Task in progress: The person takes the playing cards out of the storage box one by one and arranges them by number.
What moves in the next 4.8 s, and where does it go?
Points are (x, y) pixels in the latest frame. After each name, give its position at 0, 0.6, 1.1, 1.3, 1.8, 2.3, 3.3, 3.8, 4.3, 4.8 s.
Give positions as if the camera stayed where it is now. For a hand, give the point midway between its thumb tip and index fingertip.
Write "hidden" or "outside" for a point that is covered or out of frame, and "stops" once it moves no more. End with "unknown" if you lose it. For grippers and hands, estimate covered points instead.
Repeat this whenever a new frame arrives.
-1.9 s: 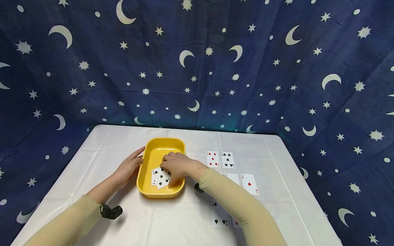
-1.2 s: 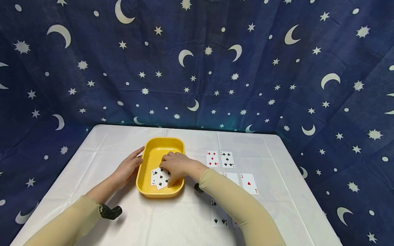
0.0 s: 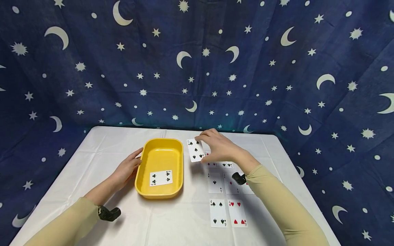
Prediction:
five of spades playing card: (196, 150) (228, 148) (237, 151) (239, 153) (241, 158) stops
right hand: (199, 150) (232, 149) (240, 152) (242, 154) (244, 159) (244, 162) (244, 163) (244, 163) (243, 158) (226, 149)

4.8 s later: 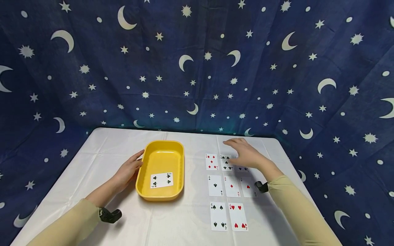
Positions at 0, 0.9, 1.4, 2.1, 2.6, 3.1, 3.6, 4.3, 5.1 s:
right hand: (227, 152) (168, 171) (162, 182) (162, 182) (156, 185) (160, 179) (158, 181) (161, 183) (162, 184)

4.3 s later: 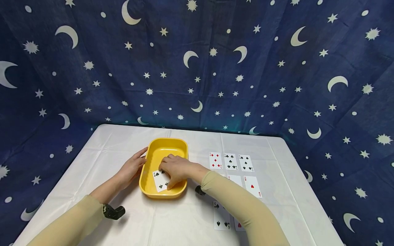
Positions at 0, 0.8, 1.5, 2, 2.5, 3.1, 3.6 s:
four of clubs playing card: (161, 180) (162, 182) (162, 182) (165, 182) (179, 164) (234, 177) (259, 202)
right hand: (164, 181) (165, 182) (166, 183) (165, 174) (182, 156) (238, 168) (262, 194)

